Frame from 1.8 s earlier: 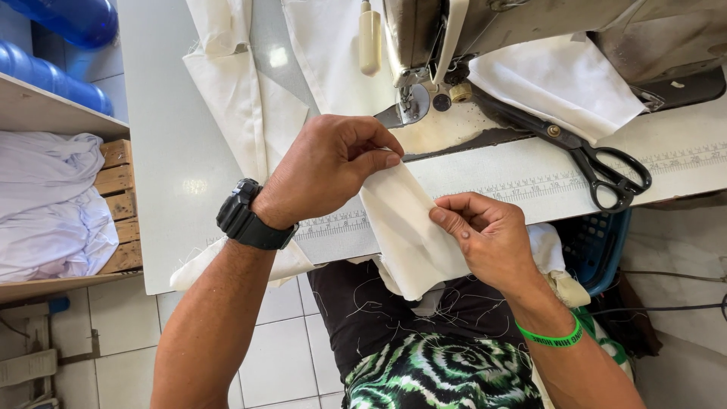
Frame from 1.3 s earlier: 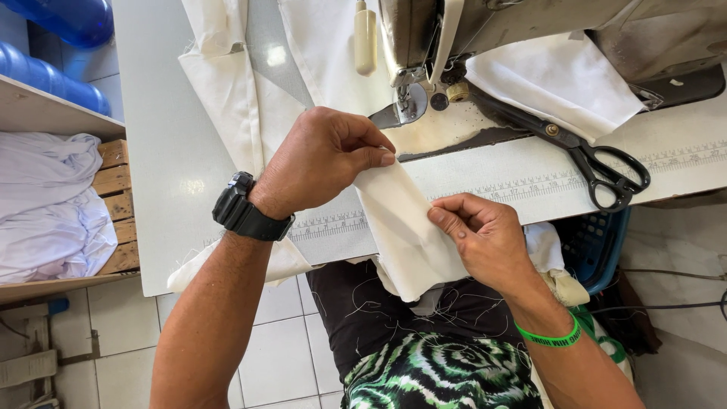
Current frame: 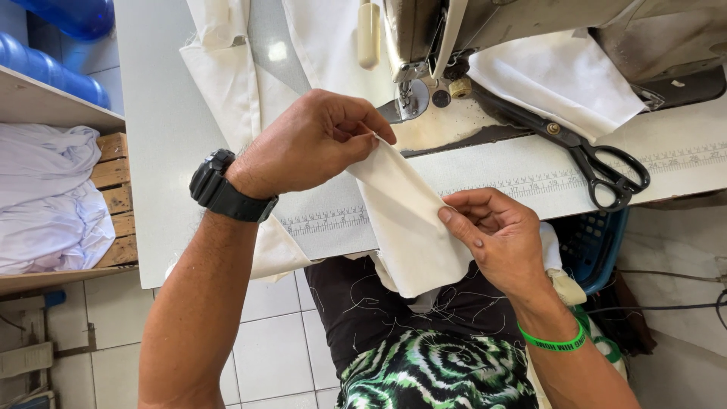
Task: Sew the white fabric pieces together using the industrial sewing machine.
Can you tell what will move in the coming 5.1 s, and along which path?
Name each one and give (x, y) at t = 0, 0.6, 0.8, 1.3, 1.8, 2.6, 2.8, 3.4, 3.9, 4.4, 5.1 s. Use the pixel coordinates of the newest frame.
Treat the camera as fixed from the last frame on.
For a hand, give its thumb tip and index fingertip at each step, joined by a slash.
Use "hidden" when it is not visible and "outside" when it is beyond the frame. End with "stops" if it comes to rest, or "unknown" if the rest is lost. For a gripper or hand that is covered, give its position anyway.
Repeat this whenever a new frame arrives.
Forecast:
white rectangular fabric piece: (407, 218) (400, 219) (398, 215) (399, 209) (401, 221) (378, 216) stops
left hand: (369, 141)/(391, 141) (375, 158)/(387, 155) (388, 152)/(381, 132) (405, 131)/(403, 119) (423, 130)/(422, 131) (411, 131)/(395, 137) (411, 134)/(395, 136) (410, 130)/(397, 136) (410, 130)/(395, 137) (410, 129)/(396, 136) (413, 138)/(404, 140)
right hand: (441, 215)/(445, 200) (433, 225)/(437, 215) (426, 220)/(431, 210) (425, 208)/(435, 189) (429, 207)/(432, 194) (406, 207)/(408, 198) (407, 209)/(406, 200) (410, 209)/(409, 199) (412, 202)/(409, 198) (419, 202)/(416, 197) (408, 210)/(415, 198)

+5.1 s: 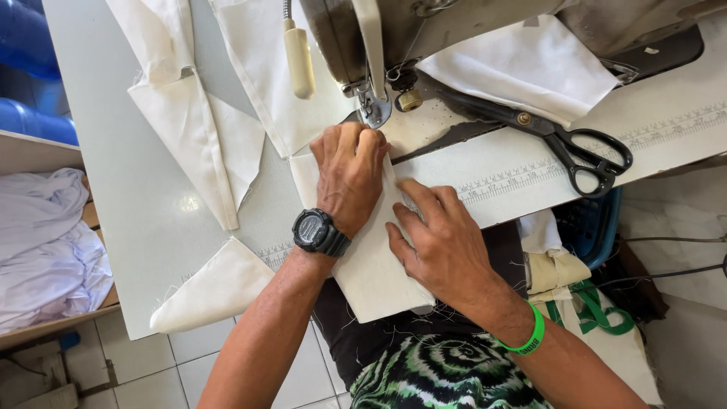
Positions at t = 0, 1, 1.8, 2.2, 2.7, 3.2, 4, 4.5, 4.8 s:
white rectangular fabric piece: (363, 233) (353, 230) (347, 215) (347, 214) (348, 220) (344, 215) stops
left hand: (387, 143)/(377, 147) (380, 188)/(375, 159) (372, 180)/(365, 150) (370, 172)/(362, 140) (382, 175)/(360, 142) stops
right hand: (389, 221)/(395, 207) (383, 233)/(384, 189) (367, 236)/(380, 159) (365, 230)/(365, 143) (364, 228)/(368, 147) (396, 259)/(394, 173) (413, 262)/(413, 180) (584, 111)/(642, 41) unknown

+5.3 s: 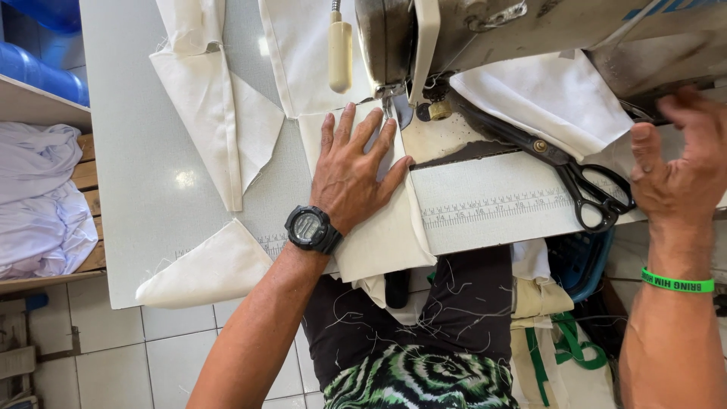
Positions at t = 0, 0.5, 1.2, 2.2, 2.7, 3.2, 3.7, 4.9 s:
white rectangular fabric piece: (363, 191) (359, 201) (366, 200) (364, 198) (365, 199) (364, 195) (360, 192) (373, 203)
left hand: (406, 160)/(392, 122) (353, 174)/(339, 153) (342, 235)/(329, 244) (328, 209)/(309, 189) (367, 175)/(315, 125) (382, 176)/(380, 160) (395, 205)/(397, 202) (397, 184)/(420, 183)
right hand: (636, 127)/(664, 105) (505, 268)/(510, 252) (415, 265)/(425, 263) (416, 256)/(426, 239) (411, 251)/(424, 239) (425, 252)/(435, 243) (443, 243)/(446, 232) (429, 210)/(433, 205)

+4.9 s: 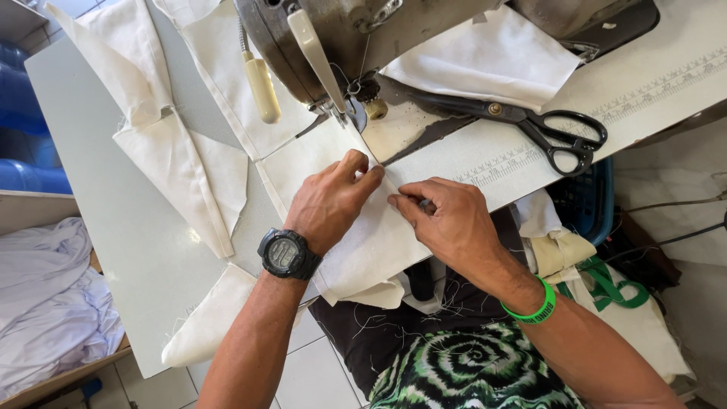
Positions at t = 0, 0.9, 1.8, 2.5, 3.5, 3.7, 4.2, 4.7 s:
white rectangular fabric piece: (341, 204) (328, 199) (325, 195) (318, 196) (321, 197) (320, 197) (283, 240) (175, 363)
left hand: (361, 180)/(382, 172) (371, 192)/(377, 173) (375, 209)/(376, 178) (373, 209)/(373, 177) (378, 212)/(382, 186) (378, 212)/(382, 185) (338, 250)/(339, 227) (226, 333)/(220, 320)
right hand: (394, 195)/(399, 189) (394, 203)/(385, 195) (388, 212)/(377, 196) (391, 231)/(397, 203) (400, 232)/(392, 224) (400, 234)/(392, 224) (357, 265)/(351, 253) (250, 329)/(258, 323)

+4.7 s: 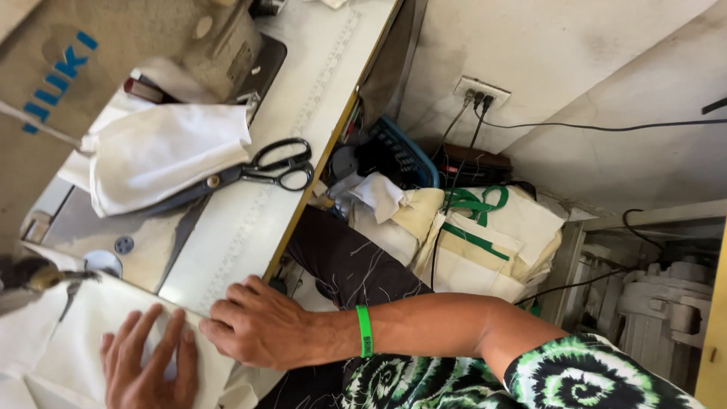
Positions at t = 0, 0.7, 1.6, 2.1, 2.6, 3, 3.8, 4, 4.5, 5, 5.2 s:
white rectangular fabric piece: (125, 352) (269, 169) (282, 184) (281, 188) (281, 184) (280, 187) (275, 167) (270, 158) (278, 146) stops
left hand: (184, 328)/(181, 313) (326, 185)/(325, 161) (332, 205)/(330, 180) (330, 207)/(333, 180) (332, 206)/(334, 184) (330, 209)/(335, 183) (324, 187)/(328, 162) (320, 174)/(326, 149) (335, 211)/(336, 198) (328, 186)/(343, 170) (337, 184)/(341, 182)
right hand: (213, 328)/(222, 323) (338, 201)/(337, 194) (356, 223)/(349, 213) (354, 226)/(349, 215) (344, 230)/(348, 211) (341, 232)/(338, 205) (323, 215)/(336, 185) (333, 208)/(335, 172) (344, 217)/(362, 195) (354, 204)/(361, 194) (347, 209)/(361, 196)

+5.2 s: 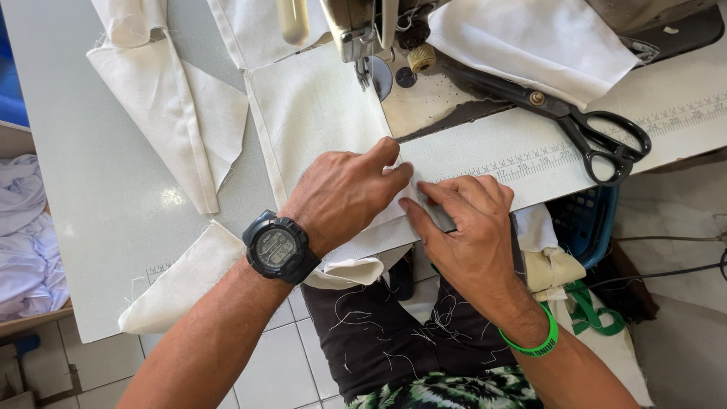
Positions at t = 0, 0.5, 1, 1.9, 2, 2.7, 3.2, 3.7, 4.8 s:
left hand: (388, 177)/(394, 175) (391, 182)/(403, 184) (399, 193)/(407, 190) (391, 198)/(400, 187) (392, 198)/(400, 189) (391, 203)/(404, 195) (397, 251)/(400, 204) (396, 260)/(404, 200) (395, 188)/(396, 155)
right hand: (402, 205)/(416, 190) (408, 201)/(421, 189) (415, 204)/(413, 197) (424, 223)/(421, 196) (431, 214)/(428, 200) (418, 203)/(417, 209) (420, 201)/(415, 204) (422, 229)/(414, 208) (422, 231)/(414, 206)

